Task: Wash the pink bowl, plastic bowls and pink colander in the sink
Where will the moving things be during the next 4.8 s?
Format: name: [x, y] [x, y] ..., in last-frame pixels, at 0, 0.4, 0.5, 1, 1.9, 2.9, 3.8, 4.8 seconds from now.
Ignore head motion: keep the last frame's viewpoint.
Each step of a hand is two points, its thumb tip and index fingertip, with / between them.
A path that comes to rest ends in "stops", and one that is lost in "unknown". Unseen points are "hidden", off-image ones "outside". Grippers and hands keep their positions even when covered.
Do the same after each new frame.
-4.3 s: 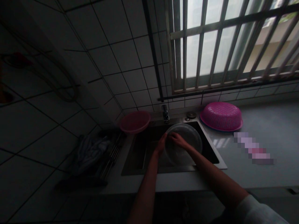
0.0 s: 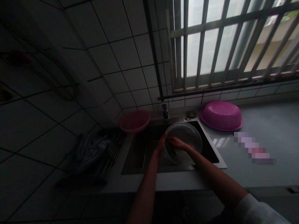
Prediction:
small dark scouring pad: [171, 144] [173, 134] [169, 140] [168, 141] [178, 129] [177, 130] [176, 132] [173, 134]
right hand: [167, 141]/[167, 143] [171, 132]/[170, 134] [166, 138]/[166, 140] [166, 139]/[165, 140] [176, 126]/[174, 129] [175, 127]/[174, 130] [173, 129]/[172, 132] [171, 133]/[169, 135]

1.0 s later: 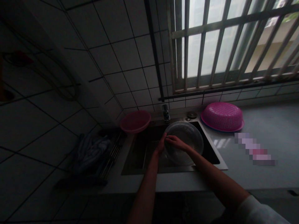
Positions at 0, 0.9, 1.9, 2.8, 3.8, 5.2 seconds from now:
small dark scouring pad: [169, 141] [179, 130] [178, 130] [176, 132] [173, 135] [177, 130]
right hand: [166, 140]/[165, 141] [176, 127]/[174, 129] [176, 127]/[175, 130] [173, 129]/[172, 133] [171, 134]/[170, 135] [174, 128]/[173, 130]

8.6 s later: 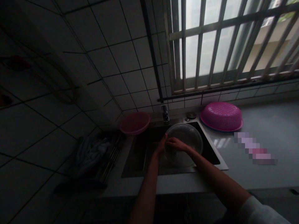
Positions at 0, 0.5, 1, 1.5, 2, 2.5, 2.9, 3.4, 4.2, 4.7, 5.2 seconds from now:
translucent plastic bowl: [183, 145] [184, 146] [182, 148] [183, 146] [184, 145] [185, 144] [183, 145] [183, 147] [178, 142] [176, 142] [178, 140]
small dark scouring pad: [170, 146] [169, 140] [170, 140] [172, 137] [175, 134] [175, 134] [172, 135] [172, 137] [171, 133] [171, 130] [176, 144]
right hand: [166, 142]/[168, 145] [168, 138]/[168, 141] [168, 138]/[168, 140] [169, 135]/[169, 138] [171, 133]/[170, 135] [171, 132]/[170, 135] [171, 133]/[169, 135] [170, 137]/[168, 138] unknown

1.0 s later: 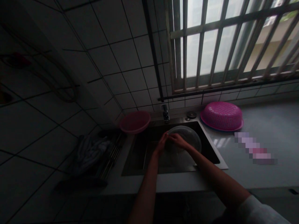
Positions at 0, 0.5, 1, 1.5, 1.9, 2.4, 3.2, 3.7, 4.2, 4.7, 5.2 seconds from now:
translucent plastic bowl: [182, 147] [183, 145] [184, 144] [185, 143] [183, 145] [183, 146] [178, 141] [176, 141] [178, 139] [176, 142] [174, 149]
small dark scouring pad: [170, 139] [172, 136] [175, 133] [175, 133] [172, 135] [172, 136] [172, 132] [172, 129] [176, 143] [171, 130] [173, 132]
right hand: [168, 137]/[168, 140] [169, 134]/[170, 137] [171, 132]/[170, 134] [171, 131]/[170, 134] [171, 132]/[170, 134] [170, 136]/[168, 137] unknown

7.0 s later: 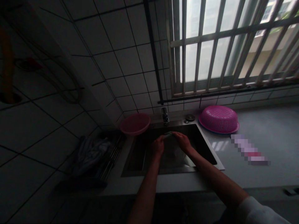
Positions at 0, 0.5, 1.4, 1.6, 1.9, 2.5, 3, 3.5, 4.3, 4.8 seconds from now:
small dark scouring pad: [171, 133] [169, 135] [172, 134] [177, 133] [174, 134] [178, 132] [177, 132] [175, 133] [180, 131] [180, 132]
left hand: [163, 140]/[165, 136] [165, 141]/[168, 136] [164, 138]/[166, 137] [161, 137]/[162, 136] [162, 138]/[163, 136] [159, 137]/[160, 135] [161, 137]/[162, 136] [163, 138]/[165, 137] [158, 136]/[159, 135] [158, 137]/[158, 133]
right hand: [176, 138]/[170, 133] [175, 139]/[169, 135] [176, 138]/[171, 135] [177, 136]/[174, 133] [175, 137]/[171, 134] [178, 135]/[175, 131] [178, 136]/[174, 132] [177, 136]/[173, 133] [180, 134]/[176, 129] [181, 133]/[178, 131]

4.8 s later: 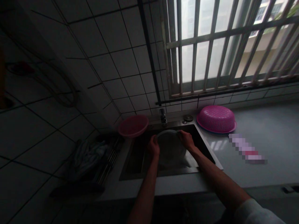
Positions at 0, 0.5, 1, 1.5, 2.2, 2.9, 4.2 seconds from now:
small dark scouring pad: [179, 133] [176, 134] [176, 133] [176, 133] [168, 134] [176, 133] [177, 132]
left hand: [156, 139]/[156, 135] [159, 138]/[160, 136] [157, 138]/[157, 136] [157, 138]/[158, 135] [161, 139]/[163, 136] [158, 138]/[160, 135] [155, 137]/[155, 135]
right hand: [179, 134]/[177, 132] [176, 137]/[172, 133] [177, 136]/[173, 132] [177, 136]/[173, 132] [173, 138]/[168, 134] [176, 136]/[173, 132] [177, 135]/[174, 131]

